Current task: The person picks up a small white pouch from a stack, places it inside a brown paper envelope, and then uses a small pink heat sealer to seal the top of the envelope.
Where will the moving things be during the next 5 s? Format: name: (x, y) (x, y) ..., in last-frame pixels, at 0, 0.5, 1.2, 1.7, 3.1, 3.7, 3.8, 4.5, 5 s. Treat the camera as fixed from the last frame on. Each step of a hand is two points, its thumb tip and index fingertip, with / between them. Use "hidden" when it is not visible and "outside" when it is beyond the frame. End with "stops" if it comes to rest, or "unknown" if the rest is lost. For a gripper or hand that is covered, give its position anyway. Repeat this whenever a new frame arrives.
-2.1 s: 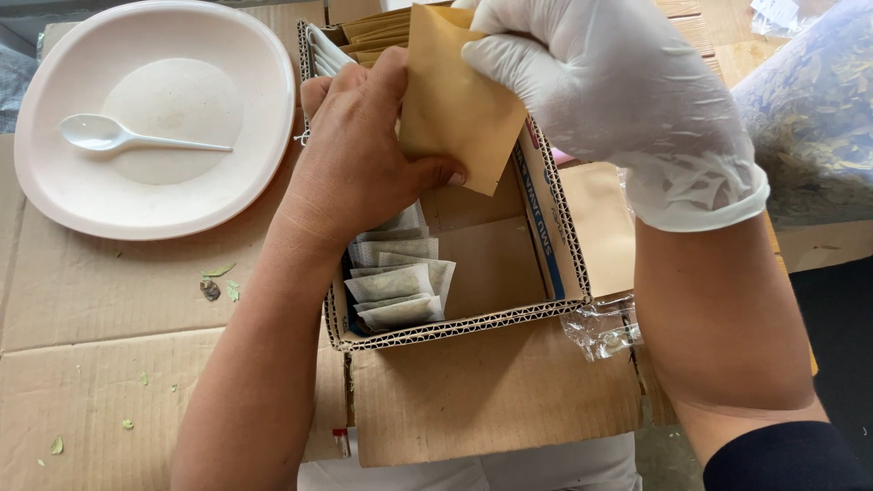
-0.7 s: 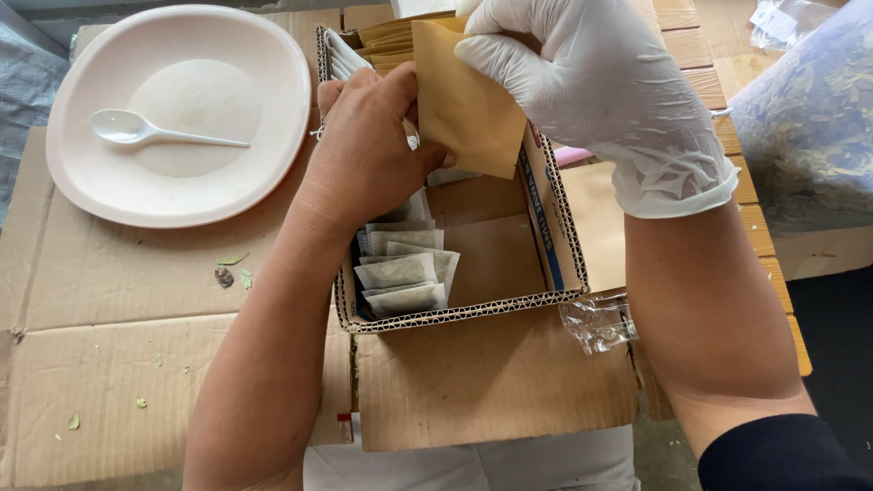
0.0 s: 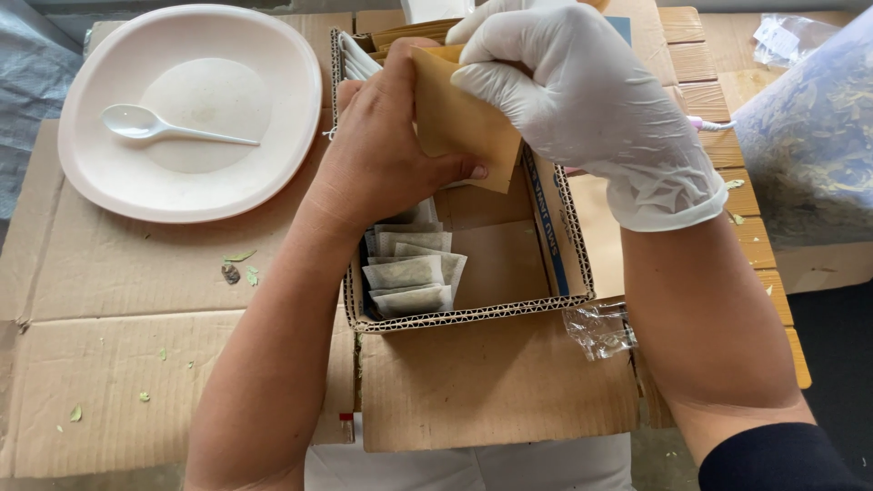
brown paper envelope: (468, 117) (468, 117) (477, 106) (467, 118) (478, 116) (458, 133) (455, 136) (460, 119) (484, 82)
left hand: (480, 176)/(430, 76) (485, 174)/(430, 81) (461, 160)/(433, 71) (478, 169)/(441, 67) (469, 179)/(441, 71) (516, 187)/(416, 2) (508, 182)/(416, 1) (499, 168)/(442, 3) (513, 169)/outside
right hand: (472, 77)/(487, 102) (479, 77)/(493, 102) (490, 65)/(478, 74) (480, 77)/(502, 104) (497, 64)/(497, 77) (458, 88)/(470, 123) (454, 94)/(464, 129) (450, 73)/(453, 110) (484, 23)/(508, 79)

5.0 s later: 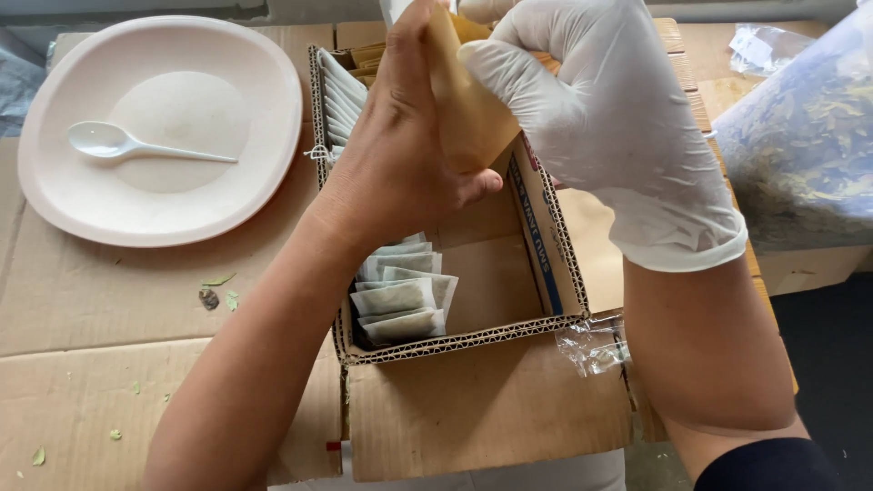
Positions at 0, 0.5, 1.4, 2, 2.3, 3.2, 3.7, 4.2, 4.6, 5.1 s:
brown paper envelope: (472, 101) (469, 99) (462, 95) (469, 106) (470, 98) (477, 107) (479, 105) (466, 116) (463, 119) (472, 126)
left hand: (503, 186)/(433, 5) (493, 197)/(426, 63) (478, 194)/(425, 65) (472, 193)/(436, 80) (479, 197)/(438, 75) (492, 199)/(446, 90) (489, 213)/(441, 80) (518, 192)/(443, 40) (510, 164)/(450, 55) (530, 192)/(457, 34)
right hand: (471, 43)/(497, 100) (469, 83)/(551, 106) (468, 102)/(471, 113) (458, 107)/(462, 131) (466, 110)/(472, 128) (462, 123)/(477, 143) (476, 111)/(474, 123) (487, 129)/(511, 161) (452, 135)/(486, 166) (478, 128)/(559, 143)

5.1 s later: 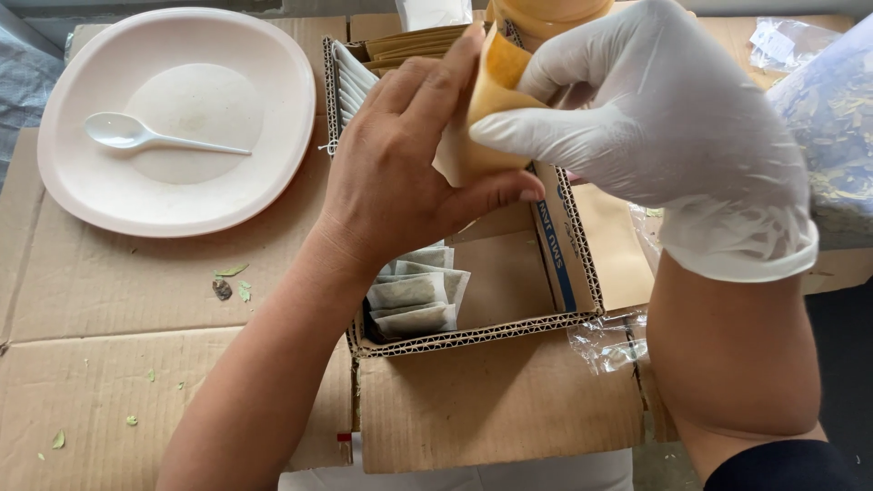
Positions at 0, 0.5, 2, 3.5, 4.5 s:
brown paper envelope: (488, 120) (486, 153) (483, 188) (473, 170) (468, 176)
left hand: (545, 188)/(475, 25) (534, 189)/(514, 74) (462, 171)/(464, 165) (441, 154)/(436, 154) (430, 154)/(426, 155)
right hand: (495, 122)/(579, 138) (496, 146)/(506, 160) (497, 168)/(473, 148) (517, 55)/(545, 62) (516, 32)/(583, 61)

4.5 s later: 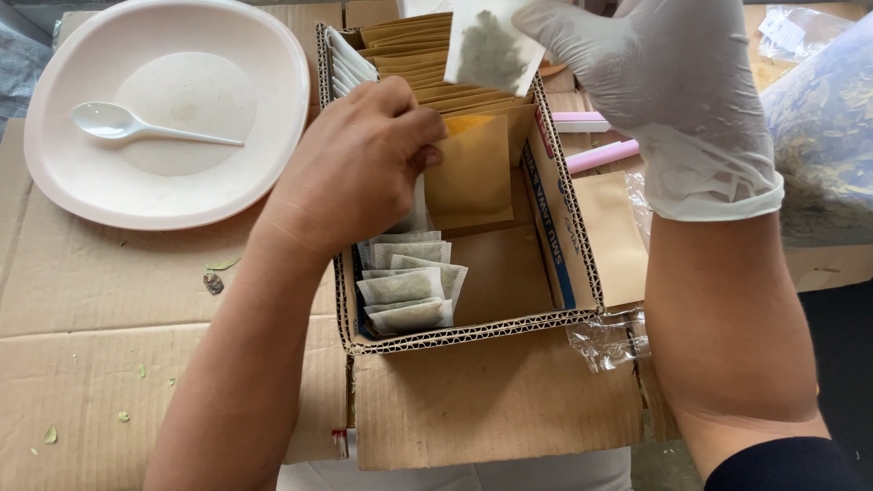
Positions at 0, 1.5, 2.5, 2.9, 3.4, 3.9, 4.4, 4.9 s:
brown paper envelope: (468, 169) (473, 165) (473, 157) (476, 159) (478, 157) (475, 145) stops
small white tea pouch: (494, 44) (484, 55) (485, 49) (484, 49) (485, 45) (492, 46) (497, 55) (493, 67)
left hand: (428, 146)/(425, 147) (432, 139)/(451, 126) (432, 125)/(462, 115) (429, 128)/(457, 119) (434, 131)/(453, 123) (432, 130)/(406, 104) (427, 128)/(413, 84) (431, 127)/(412, 85)
right hand: (519, 16)/(589, 48) (515, 39)/(528, 64) (519, 25)/(532, 54) (520, 25)/(530, 51) (524, 23)/(528, 52) (525, 42)/(534, 66) (527, 42)/(542, 46) (536, 44)/(568, 64)

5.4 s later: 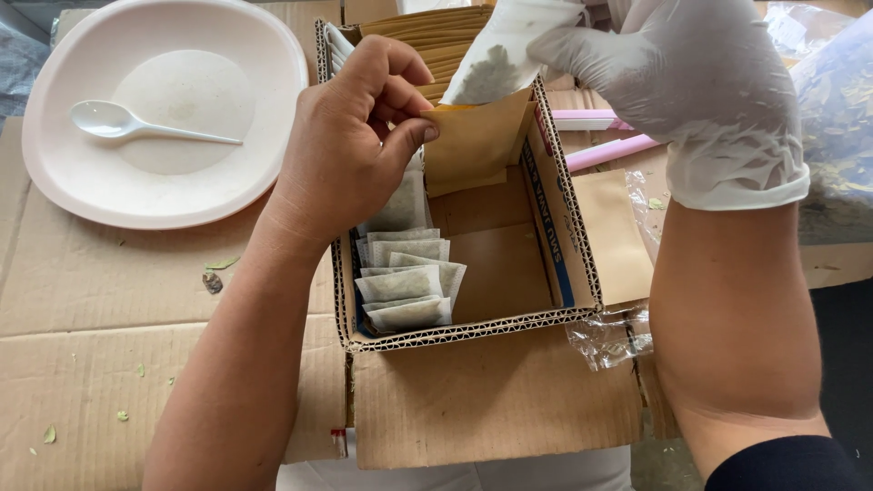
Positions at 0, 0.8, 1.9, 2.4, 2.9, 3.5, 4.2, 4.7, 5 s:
small white tea pouch: (499, 57) (491, 66) (478, 77) (490, 71) (479, 85) (474, 88) (482, 101) (485, 103) (484, 117)
right hand: (543, 35)/(618, 68) (533, 50)/(602, 70) (481, 71)/(507, 82) (512, 76)/(498, 40) (496, 89)/(467, 37) (489, 79)/(469, 31) (491, 102)/(454, 40) (503, 109)/(445, 29) (499, 133)/(419, 29)

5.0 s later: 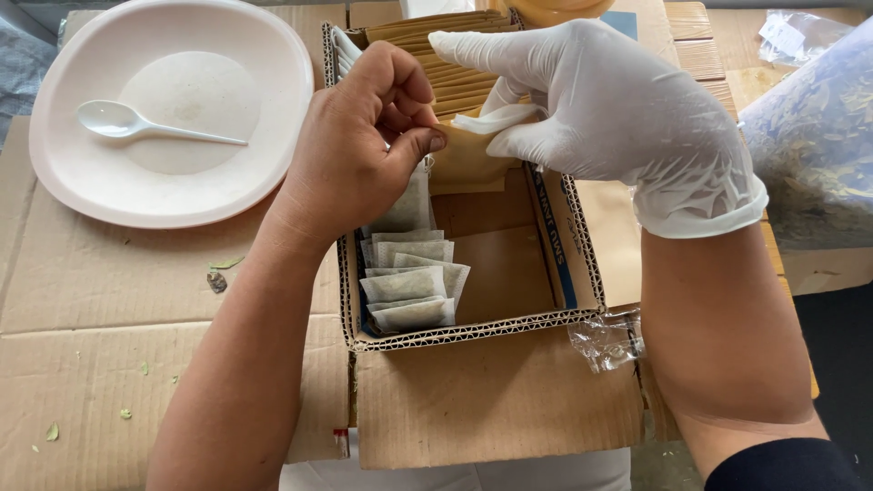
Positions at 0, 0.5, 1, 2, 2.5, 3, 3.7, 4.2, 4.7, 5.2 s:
small white tea pouch: (490, 120) (490, 101) (495, 131) (473, 93) (481, 120) hidden hidden hidden hidden hidden
left hand: (435, 136)/(418, 108) (434, 131)/(418, 111) (439, 141)/(424, 121) (420, 124)/(442, 108) (447, 137)/(445, 135) (447, 130)/(444, 138) (454, 149)/(445, 133) (456, 149)/(447, 148) (459, 175)/(433, 173) (462, 170)/(427, 167)
right hand: (504, 135)/(426, 33) (501, 133)/(441, 11) (518, 152)/(432, 42) (478, 109)/(442, 34) (488, 131)/(425, 17) (484, 130)/(413, 24) (506, 113)/(468, 73) (515, 127)/(458, 16) (495, 126)/(459, 54) (493, 125)/(457, 45)

